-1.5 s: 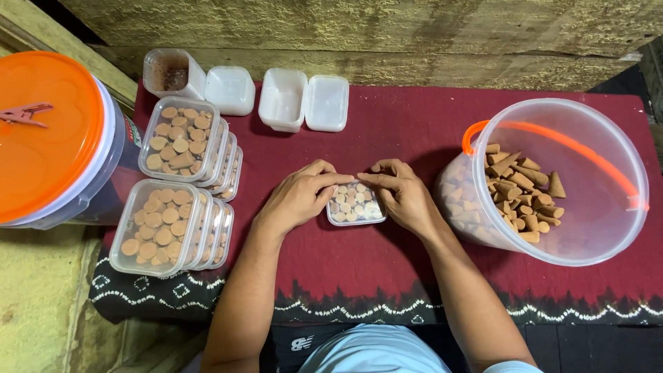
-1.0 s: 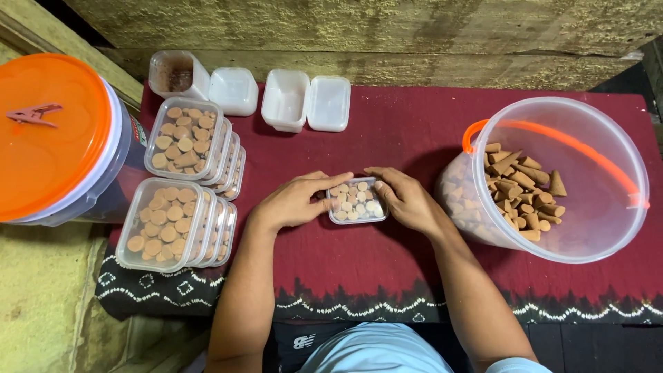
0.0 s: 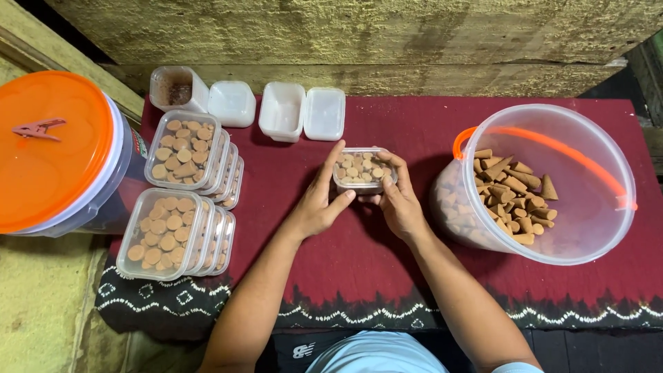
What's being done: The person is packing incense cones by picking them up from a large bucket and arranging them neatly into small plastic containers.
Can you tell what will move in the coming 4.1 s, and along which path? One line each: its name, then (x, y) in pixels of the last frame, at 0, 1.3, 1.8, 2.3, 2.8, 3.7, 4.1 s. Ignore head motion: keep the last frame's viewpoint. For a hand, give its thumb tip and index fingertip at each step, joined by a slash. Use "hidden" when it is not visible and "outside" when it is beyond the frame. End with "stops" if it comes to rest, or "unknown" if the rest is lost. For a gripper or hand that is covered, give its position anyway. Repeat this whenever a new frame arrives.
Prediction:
small clear lidded container of incense cones: (364, 170) (362, 171) (360, 182) (360, 186) stops
left hand: (353, 196)/(344, 145) (342, 182)/(337, 133) (358, 184)/(349, 156) (335, 172)/(347, 161) (335, 175)/(349, 164) (339, 178)/(353, 169) (342, 180)/(353, 171)
right hand: (387, 176)/(381, 152) (393, 174)/(391, 144) (356, 187)/(370, 154) (393, 173)/(369, 153) (392, 174)/(368, 160) (396, 171)/(374, 156) (371, 185)/(376, 153)

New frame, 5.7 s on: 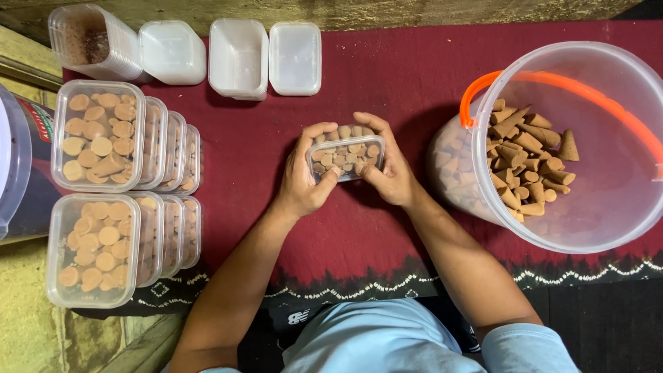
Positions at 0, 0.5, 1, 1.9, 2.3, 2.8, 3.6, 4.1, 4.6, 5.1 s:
small clear lidded container of incense cones: (346, 154) (345, 155) (349, 161) (349, 166) (349, 157) (354, 178) (334, 166) (352, 172) (353, 160) (355, 164)
left hand: (339, 173)/(337, 129) (340, 172)/(336, 129) (346, 166)/(341, 144) (316, 156)/(331, 139) (319, 152)/(333, 136) (342, 162)/(348, 146) (297, 143)/(318, 127) (341, 159)/(348, 141) (344, 150)/(344, 136) (328, 153)/(335, 130)
right hand: (357, 171)/(356, 116) (353, 171)/(351, 116) (352, 168)/(363, 131) (391, 144)/(366, 123) (383, 138)/(372, 114) (354, 163)/(359, 135) (359, 154)/(355, 107) (339, 170)/(349, 123) (350, 152)/(363, 120) (362, 145)/(368, 122)

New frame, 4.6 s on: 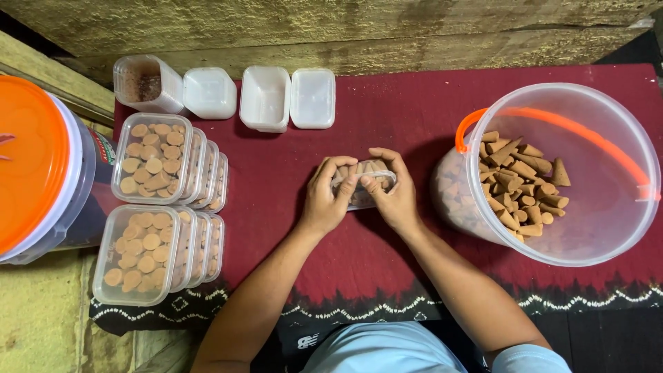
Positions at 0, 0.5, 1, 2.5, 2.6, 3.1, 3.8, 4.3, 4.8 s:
small clear lidded container of incense cones: (363, 183) (364, 187) (359, 186) (352, 193) (344, 185) (359, 163) (370, 168) (352, 165) (345, 170)
left hand: (355, 174)/(355, 162) (341, 177)/(347, 157) (331, 173)/(340, 156) (325, 175)/(341, 159) (310, 169)/(325, 152) (327, 165)/(326, 148) (344, 188)/(347, 154) (329, 166)/(329, 138) (322, 195)/(325, 147)
right hand: (360, 177)/(371, 150) (370, 171)/(376, 151) (387, 164)/(378, 139) (379, 178)/(369, 151) (365, 185)/(363, 149) (397, 155)/(381, 133) (387, 178)/(389, 129) (373, 176)/(381, 135) (362, 186)/(372, 139)

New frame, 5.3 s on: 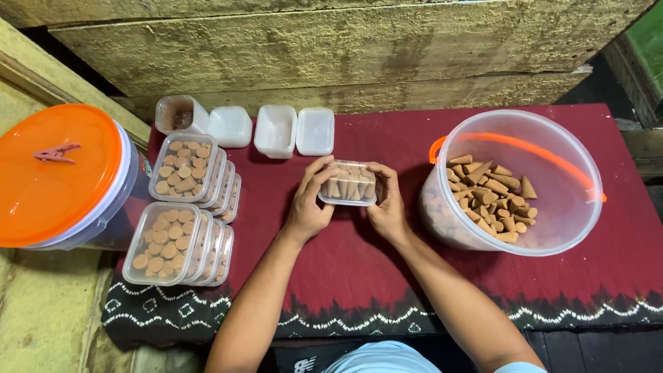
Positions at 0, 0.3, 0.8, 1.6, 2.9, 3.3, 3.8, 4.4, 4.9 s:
left hand: (331, 195)/(339, 170) (333, 194)/(342, 176) (334, 187)/(320, 154) (349, 196)/(338, 166) (348, 203)/(333, 167) (346, 202)/(342, 174) (343, 206)/(331, 159) (336, 205)/(343, 165) (336, 205)/(345, 168)
right hand: (360, 193)/(373, 168) (359, 192)/(373, 168) (357, 198)/(376, 152) (380, 172)/(368, 174) (383, 173)/(350, 171) (368, 185)/(368, 157) (371, 206)/(373, 152) (356, 201)/(361, 162) (350, 203)/(358, 168)

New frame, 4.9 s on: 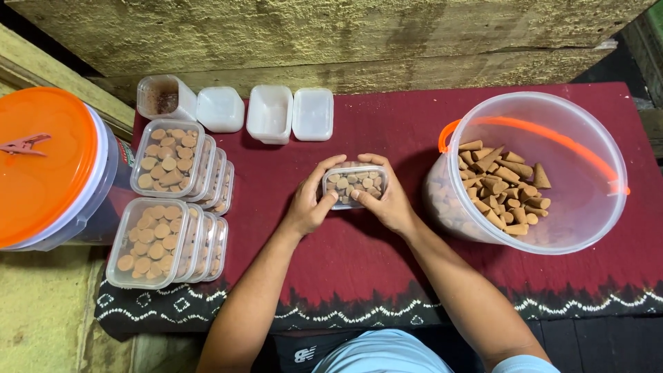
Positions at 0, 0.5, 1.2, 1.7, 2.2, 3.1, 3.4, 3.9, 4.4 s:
small clear lidded container of incense cones: (354, 185) (349, 189) (351, 191) (351, 189) (350, 191) (352, 190) (350, 191) (345, 175) (350, 189)
left hand: (335, 197)/(345, 158) (339, 194)/(346, 167) (342, 199)/(349, 168) (341, 198)/(348, 168) (341, 201)/(349, 169) (344, 198)/(350, 169) (343, 198)/(349, 168) (325, 170)/(325, 143) (322, 171)/(329, 146)
right hand: (350, 194)/(359, 156) (359, 193)/(358, 163) (360, 197)/(356, 165) (361, 193)/(356, 165) (363, 195)/(355, 163) (361, 196)/(357, 168) (359, 193)/(354, 163) (355, 192)/(373, 137) (356, 196)/(356, 155)

